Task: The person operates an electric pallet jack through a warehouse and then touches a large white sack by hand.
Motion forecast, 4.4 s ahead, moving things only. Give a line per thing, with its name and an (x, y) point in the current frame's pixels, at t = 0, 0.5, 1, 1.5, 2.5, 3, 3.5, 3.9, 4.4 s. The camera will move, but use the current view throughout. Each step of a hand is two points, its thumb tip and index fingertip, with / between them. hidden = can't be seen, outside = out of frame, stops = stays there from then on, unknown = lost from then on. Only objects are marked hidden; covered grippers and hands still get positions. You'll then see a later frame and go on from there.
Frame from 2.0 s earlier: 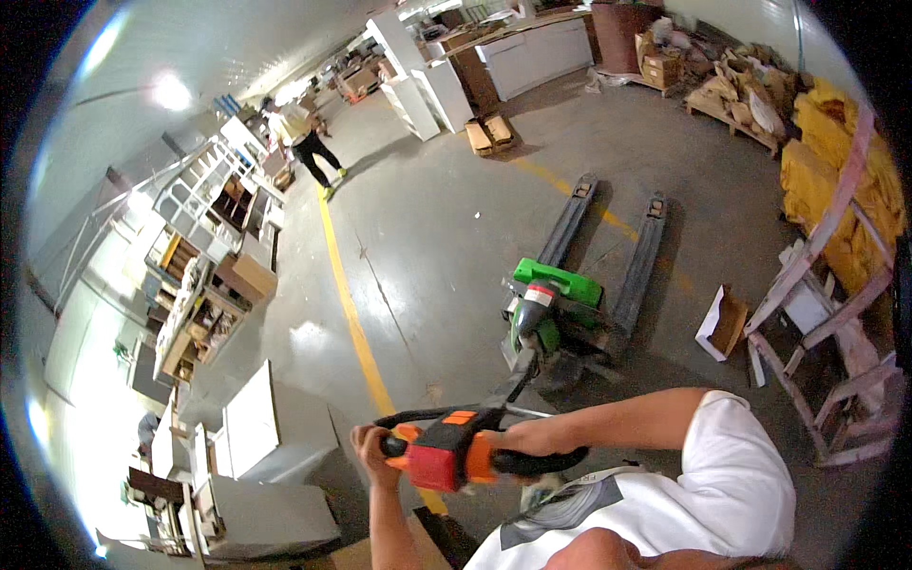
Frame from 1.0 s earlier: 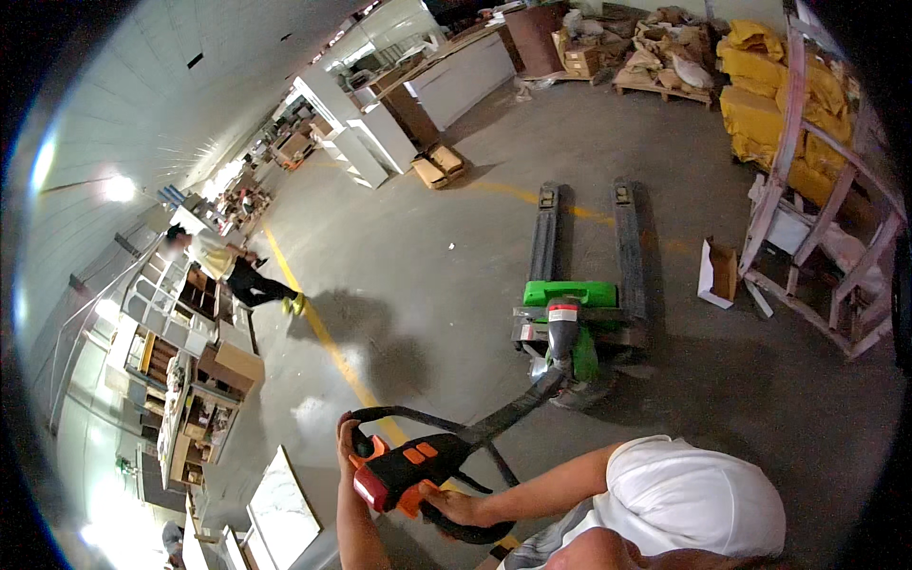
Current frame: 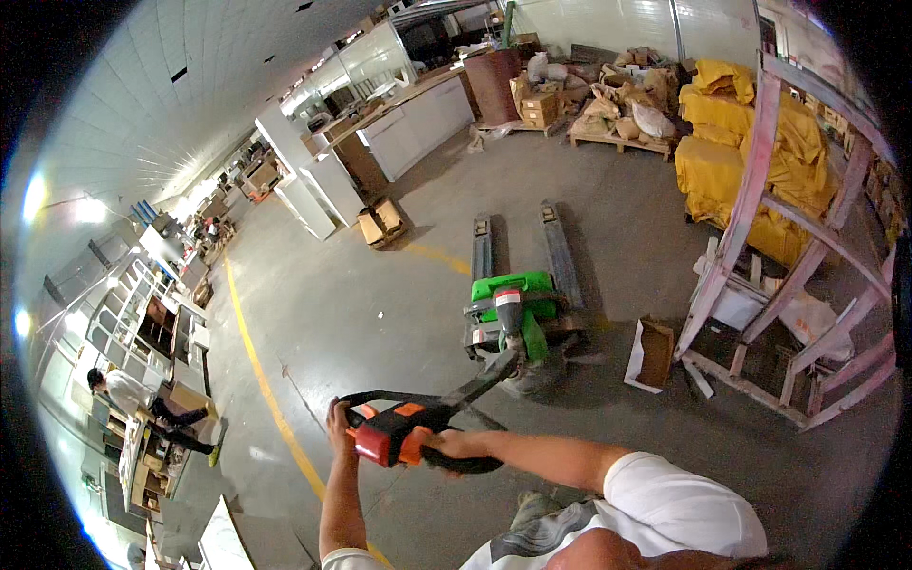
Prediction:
green electric pallet jack: (516, 311) (506, 327) (515, 336) (476, 334) (416, 252) (438, 197) (446, 176) (455, 162) (469, 150)
left hand: (363, 415)/(349, 404) (506, 458)/(502, 449) (463, 436)/(459, 428) (426, 418)/(424, 411) (390, 313)/(387, 303) (366, 260)/(363, 254) (372, 235)/(371, 229) (381, 211)/(382, 203) (387, 190)/(386, 182)
right hand: (419, 430)/(435, 464) (579, 431)/(593, 425) (536, 428)/(547, 416) (506, 395)/(512, 393) (441, 279)/(456, 278) (414, 252)/(422, 253) (390, 224)/(410, 235) (396, 203)/(418, 196) (395, 183)/(415, 179)

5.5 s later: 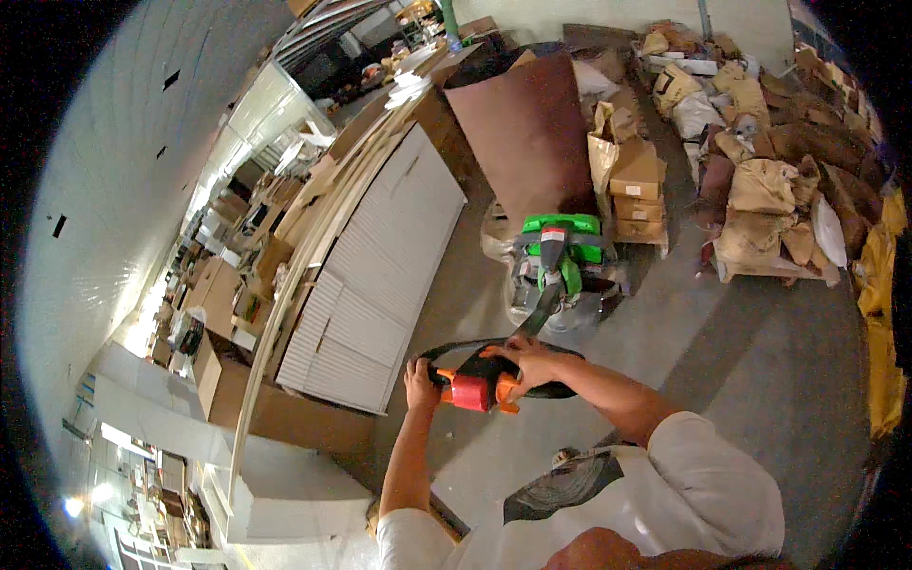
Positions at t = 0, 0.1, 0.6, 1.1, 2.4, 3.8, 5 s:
green electric pallet jack: (557, 259) (561, 257) (561, 253) (565, 248) (580, 327) outside hidden
wooden pallet loaded with brown roll and boxes: (553, 157) (553, 157) (559, 149) (563, 146) (597, 202) outside hidden
left hand: (439, 380)/(429, 360) (442, 377)/(433, 357) (441, 371)/(433, 354) (442, 369)/(431, 353) (449, 461)/(427, 453) outside unknown
right hand: (512, 403)/(487, 354) (516, 403)/(491, 351) (515, 407)/(503, 347) (516, 405)/(496, 341) (541, 508)/(514, 447) outside unknown

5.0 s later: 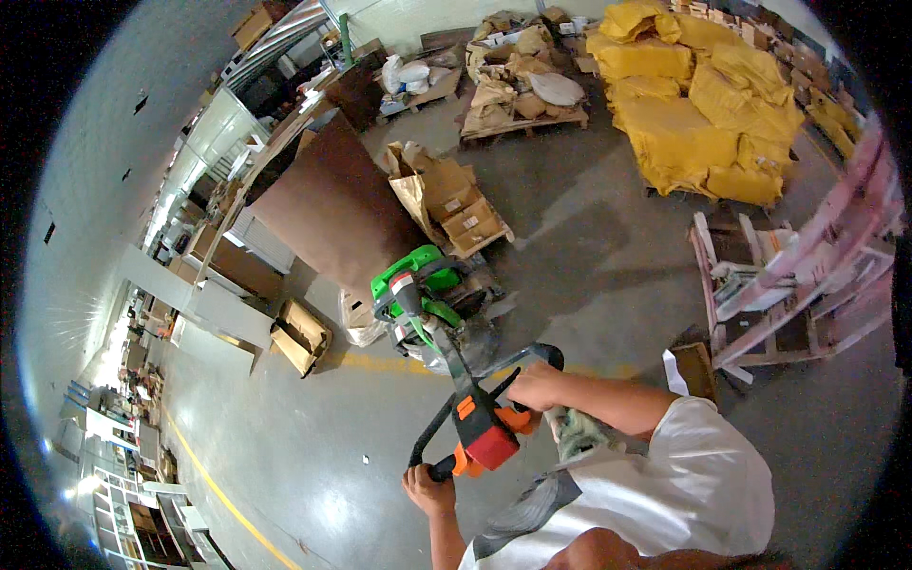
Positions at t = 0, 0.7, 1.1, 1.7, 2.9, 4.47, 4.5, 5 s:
green electric pallet jack: (425, 302) (528, 464) (588, 557) outside hidden outside outside outside
wooden pallet loaded with brown roll and boxes: (378, 217) (462, 354) (536, 481) outside hidden outside outside outside
left hand: (440, 468)/(433, 471) outside outside unknown
right hand: (532, 400)/(525, 399) outside outside unknown

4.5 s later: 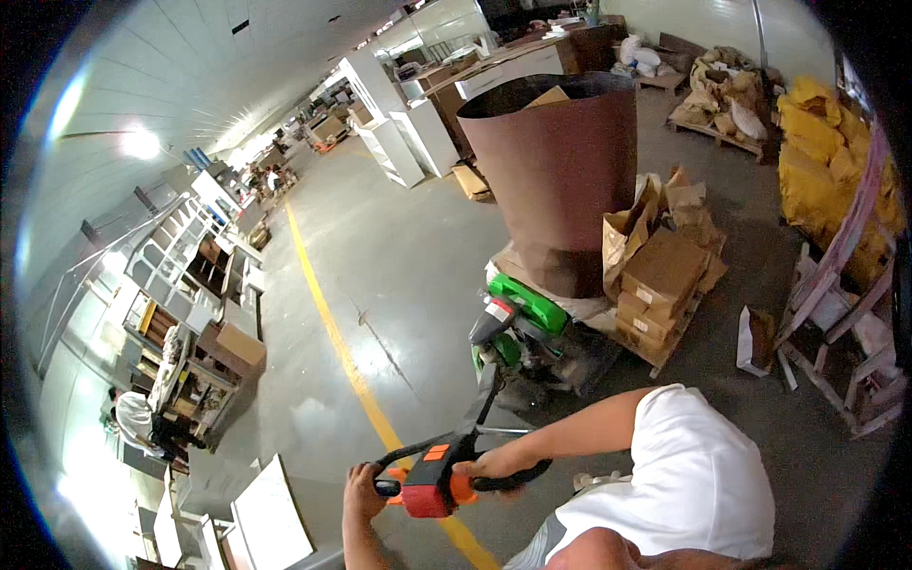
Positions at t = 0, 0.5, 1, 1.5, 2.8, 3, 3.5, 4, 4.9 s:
green electric pallet jack: (514, 328) (467, 283) (443, 268) (415, 256) (534, 276) (545, 273) (552, 269) stops
wooden pallet loaded with brown roll and boxes: (587, 212) (444, 196) (416, 184) (402, 184) (568, 230) (579, 227) (583, 221) (584, 222) (568, 224)
left hand: (387, 488)/(380, 470) (321, 364)/(321, 352) (325, 281)/(327, 276) (341, 274)/(339, 269) (502, 268)/(503, 266) (510, 260)/(512, 258) (517, 256)/(520, 251) (520, 265)/(524, 260) (502, 265)/(502, 263)
right hand: (453, 463)/(484, 495) (331, 388)/(356, 414) (305, 300)/(314, 318) (338, 297)/(337, 320) (504, 294)/(518, 305) (515, 287)/(527, 297) (515, 293)/(530, 278) (527, 305)/(543, 289) (505, 297)/(514, 303)

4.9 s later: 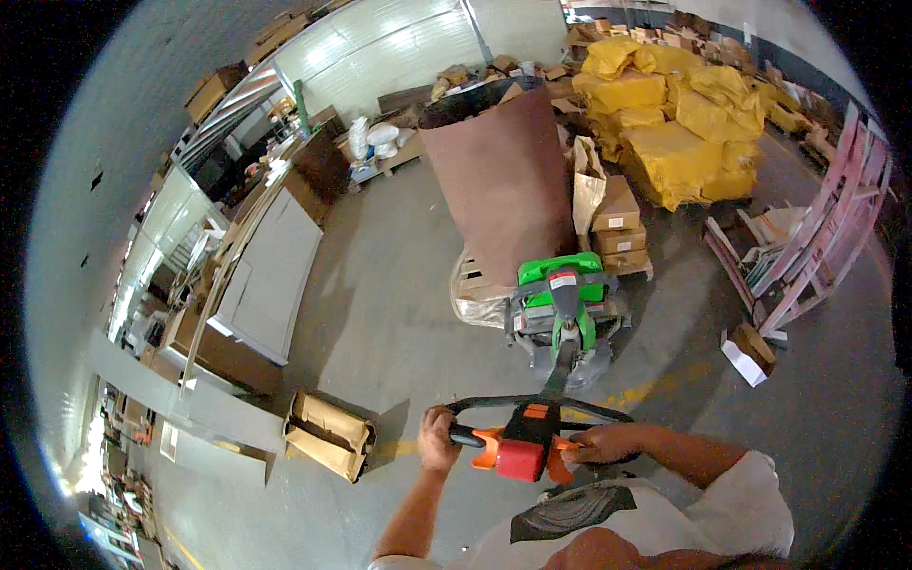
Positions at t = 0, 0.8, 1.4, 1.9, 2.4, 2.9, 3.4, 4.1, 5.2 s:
green electric pallet jack: (564, 305) (558, 299) (543, 304) (541, 313) (559, 310) (569, 306) (568, 309) (567, 341) (661, 486)
wooden pallet loaded with brown roll and boxes: (523, 197) (518, 196) (491, 213) (483, 221) (520, 205) stops
left hand: (454, 425)/(453, 417) (393, 329)/(391, 321) (425, 340)/(425, 328) (457, 367)/(458, 357) (469, 420)/(470, 411) (462, 416)/(463, 407) (477, 430)/(474, 413) outside outside
right hand: (563, 458)/(574, 453) (437, 371)/(443, 412) (460, 405)/(492, 371) (521, 433)/(528, 373) (555, 466)/(571, 414) (546, 464)/(570, 420) (568, 474)/(585, 431) (570, 455)/(582, 429) outside

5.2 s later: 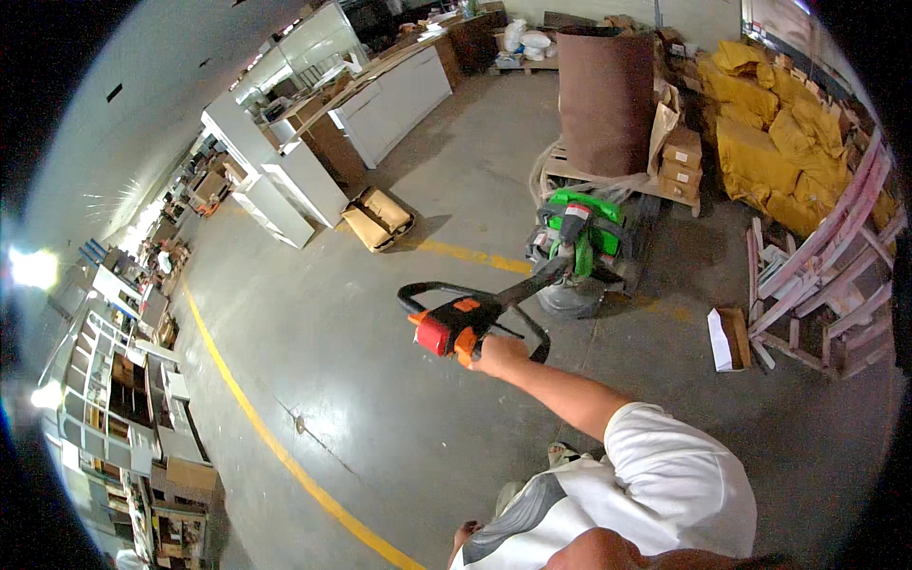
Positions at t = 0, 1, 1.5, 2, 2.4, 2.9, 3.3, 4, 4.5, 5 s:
green electric pallet jack: (579, 239) (641, 441) (707, 542) outside hidden hidden hidden hidden hidden hidden
left hand: (481, 524)/(476, 521) outside outside unknown
right hand: (469, 366)/(490, 349) outside outside unknown

